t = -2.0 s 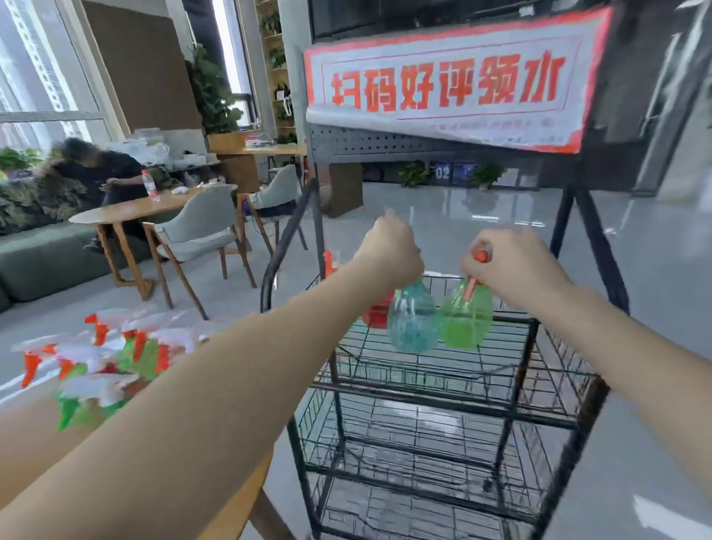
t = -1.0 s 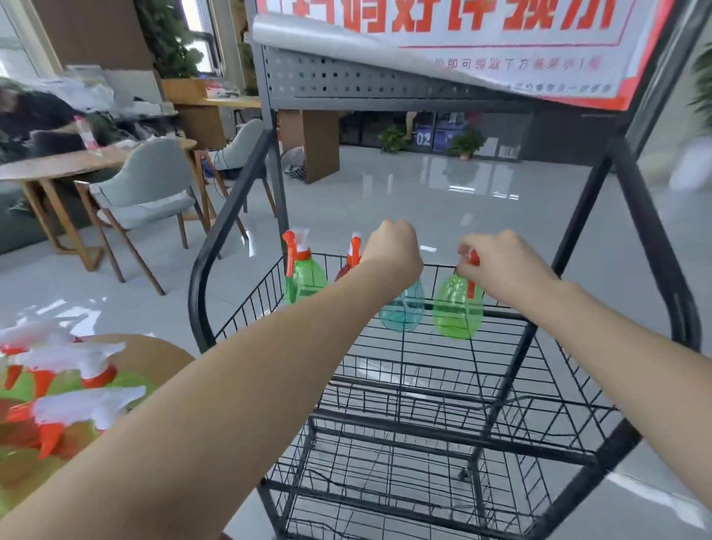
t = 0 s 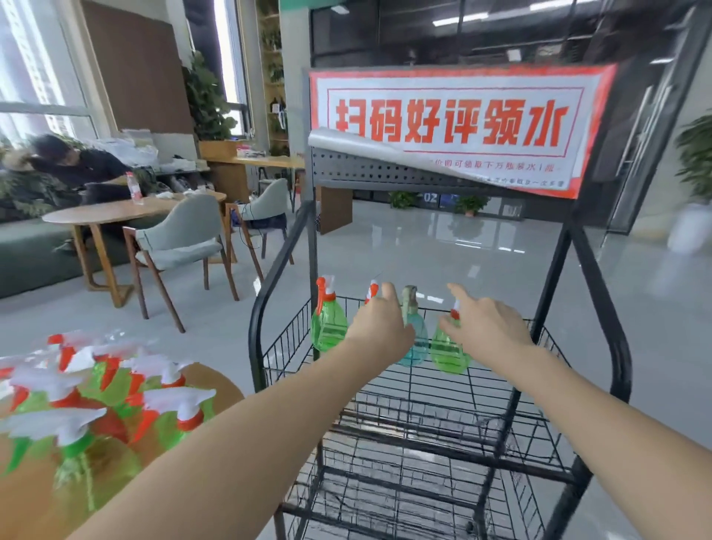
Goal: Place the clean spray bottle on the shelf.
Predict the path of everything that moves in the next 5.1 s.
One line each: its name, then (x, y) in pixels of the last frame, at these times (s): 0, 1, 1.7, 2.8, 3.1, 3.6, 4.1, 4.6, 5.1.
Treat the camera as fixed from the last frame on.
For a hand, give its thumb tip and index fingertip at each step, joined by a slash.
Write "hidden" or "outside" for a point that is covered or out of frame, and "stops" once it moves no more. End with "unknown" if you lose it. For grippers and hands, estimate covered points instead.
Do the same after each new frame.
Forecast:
pale green spray bottle with green trigger: (89, 468) outside (107, 504) (297, 377) (297, 379) (300, 369) (303, 361) stops
green spray bottle with orange trigger: (184, 429) (188, 466) (276, 418) (355, 386) stops
red spray bottle: (95, 414) (95, 414) (95, 414) (95, 414) (95, 414) (95, 414) (94, 436) (83, 445) (253, 477)
green spray bottle with orange trigger: hidden hidden (142, 420) (142, 420) (142, 420) (142, 420) (155, 432) (123, 458) (293, 499)
left hand: (404, 319)/(386, 290) (17, 451)/(39, 421) (170, 351)/(146, 368) (292, 318)/(300, 311) (318, 329)/(301, 312) (178, 347)/(177, 314) (2, 396)/(41, 357) (26, 391)/(33, 387) (251, 377)/(226, 373)
right hand: (442, 308)/(451, 282) (99, 425)/(140, 392) (253, 353)/(261, 364) (343, 339)/(344, 333) (328, 340)/(340, 320) (164, 377)/(185, 363) (107, 381)/(144, 348) (98, 393)/(123, 401) (288, 394)/(308, 407)

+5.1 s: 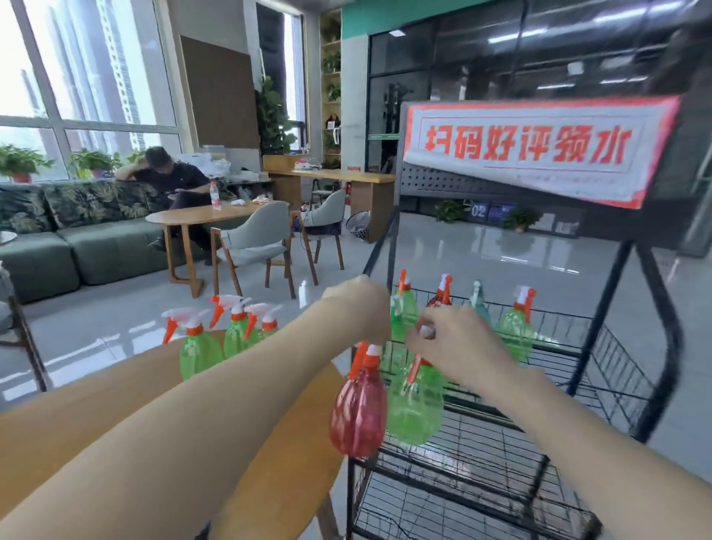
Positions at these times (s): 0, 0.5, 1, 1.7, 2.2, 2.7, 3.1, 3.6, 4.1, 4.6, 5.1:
red spray bottle: (359, 410) (496, 340) (479, 361) (480, 370) (476, 366) stops
green spray bottle with orange trigger: (414, 403) (551, 336) (529, 368) (530, 378) stops
green spray bottle with pink trigger: outside outside outside outside outside outside outside outside (70, 424) (222, 408) (404, 440)
green spray bottle with orange trigger: (200, 353) (200, 353) (200, 353) (200, 353) (200, 353) (200, 353) (200, 353) (200, 353) (187, 362) (281, 390) (450, 460)
left hand: (381, 322)/(371, 314) (496, 278)/(503, 280) (483, 303)/(490, 296) (503, 315)/(492, 314) (470, 316)/(454, 309) (197, 418)/(189, 402) outside outside (48, 372)/(19, 370) (206, 337)/(193, 334) (376, 430)/(390, 427)
right hand: (412, 332)/(424, 343) (559, 287)/(556, 291) (541, 320)/(536, 321) (536, 331)/(529, 308) (478, 316)/(485, 305) (199, 412)/(210, 381) outside (99, 367)/(127, 338) (152, 324)/(166, 320) (292, 360)/(291, 359) (470, 464)/(459, 443)

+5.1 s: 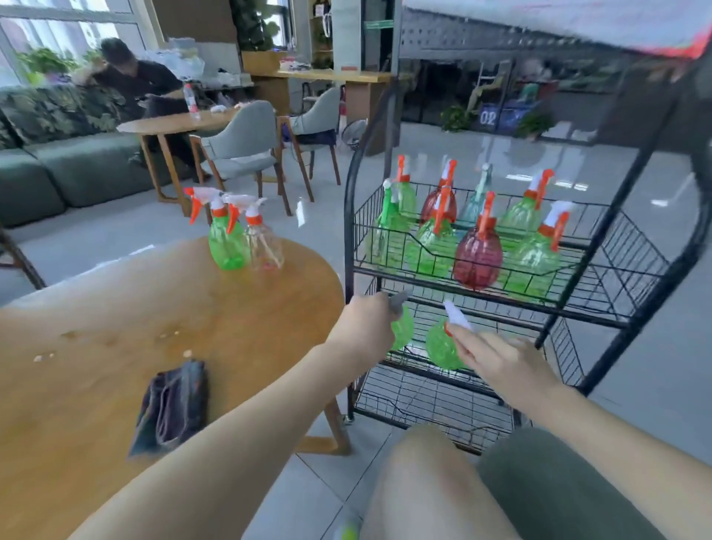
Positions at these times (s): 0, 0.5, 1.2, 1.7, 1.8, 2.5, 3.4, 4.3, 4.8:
green spray bottle with pink trigger: (398, 325) (394, 316) (375, 335) (377, 338) (377, 338) (376, 330) stops
green spray bottle with orange trigger: (445, 343) (428, 334) (407, 345) (406, 342) (406, 342) (407, 335) stops
green spray bottle with orange trigger: (228, 242) (228, 242) (228, 242) (228, 242) (228, 242) (228, 242) (251, 278) (464, 334) (451, 346)
clear spray bottle: (263, 245) (263, 245) (263, 245) (263, 245) (263, 245) (263, 245) (299, 285) (497, 348) (480, 354)
left hand: (369, 314)/(384, 311) (377, 321)/(391, 305) (377, 308)/(378, 313) (373, 303)/(370, 295) (374, 306)/(372, 291) (247, 248)/(250, 231) (235, 232)/(230, 237) (445, 321)/(450, 306) (448, 328)/(442, 320)
right hand: (465, 343)/(455, 324) (456, 338)/(430, 314) (407, 312)/(412, 311) (397, 315)/(407, 293) (398, 314)/(408, 290) (253, 242)/(269, 233) (286, 235)/(294, 237) (510, 336)/(517, 329) (496, 354)/(496, 344)

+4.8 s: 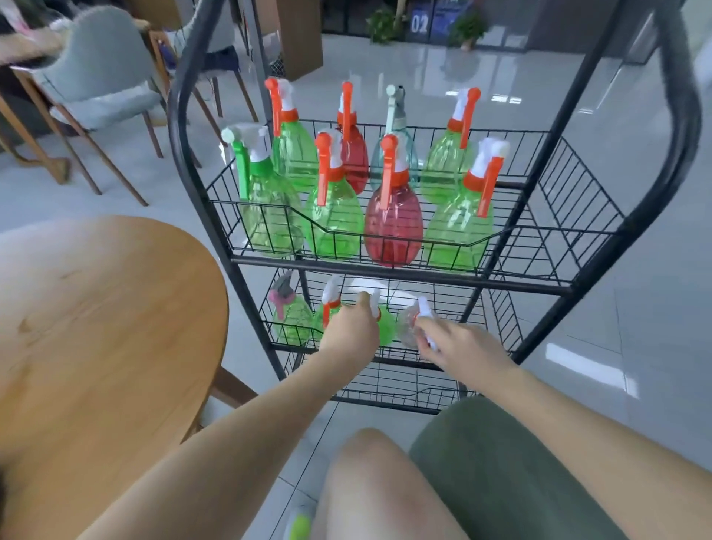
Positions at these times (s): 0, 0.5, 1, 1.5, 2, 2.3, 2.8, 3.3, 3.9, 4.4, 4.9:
dark gray cloth: outside outside outside outside outside outside (94, 426) (474, 277) (578, 220) (552, 248) (566, 246)
left hand: (369, 314)/(363, 302) (371, 303)/(376, 280) (369, 333)/(354, 284) (20, 481)/(53, 413) outside outside outside (435, 269)/(445, 272) (555, 218)/(565, 163) (521, 227)/(536, 204) (285, 37)/(301, 41)
right hand: (427, 337)/(425, 328) (403, 313)/(405, 296) (395, 330)/(403, 300) (56, 474)/(95, 446) outside outside (88, 425)/(77, 416) (539, 298)/(514, 244) (612, 210)/(621, 200) (600, 195)/(586, 177) (380, 51)/(414, 82)

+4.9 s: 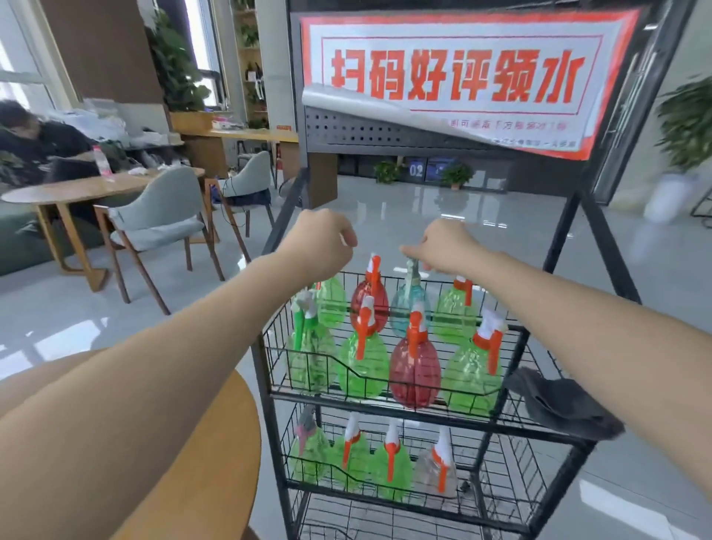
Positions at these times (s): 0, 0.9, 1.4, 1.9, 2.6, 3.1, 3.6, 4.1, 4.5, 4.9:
left hand: (341, 243)/(350, 243) (382, 255)/(367, 258) (367, 225)/(342, 236) (335, 236)/(312, 239) (343, 226)/(331, 221) (383, 356)/(352, 346) (382, 385)/(351, 378) (402, 386)/(384, 384) (432, 349)/(435, 385) (431, 351)/(435, 386)
right hand: (403, 246)/(429, 267) (406, 261)/(418, 271) (410, 234)/(437, 257) (463, 248)/(486, 272) (474, 249)/(499, 283) (408, 363)/(422, 381) (408, 357)/(414, 378) (449, 358)/(456, 379) (477, 356)/(488, 369) (481, 359)/(486, 379)

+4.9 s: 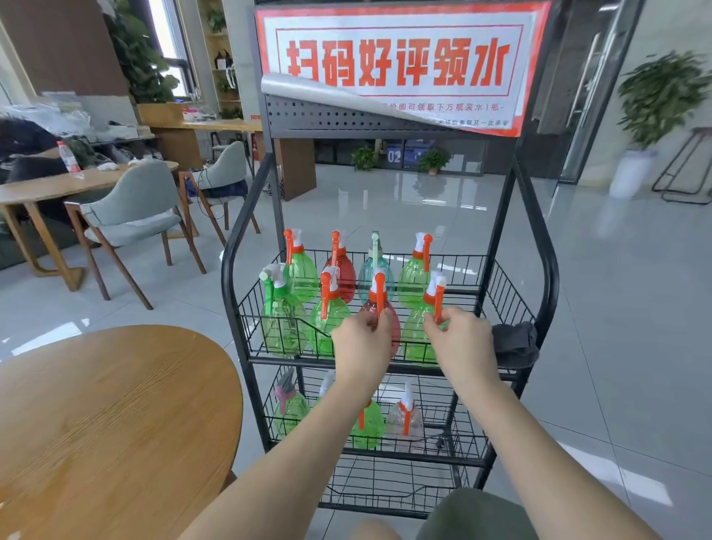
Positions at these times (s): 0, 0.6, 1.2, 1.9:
left hand: (382, 307)/(388, 336) (347, 372)/(351, 399) (326, 412)/(310, 409) (327, 417)/(328, 435)
right hand: (426, 312)/(431, 328) (424, 384)/(431, 393) (352, 421)/(362, 445) (352, 422)/(364, 437)

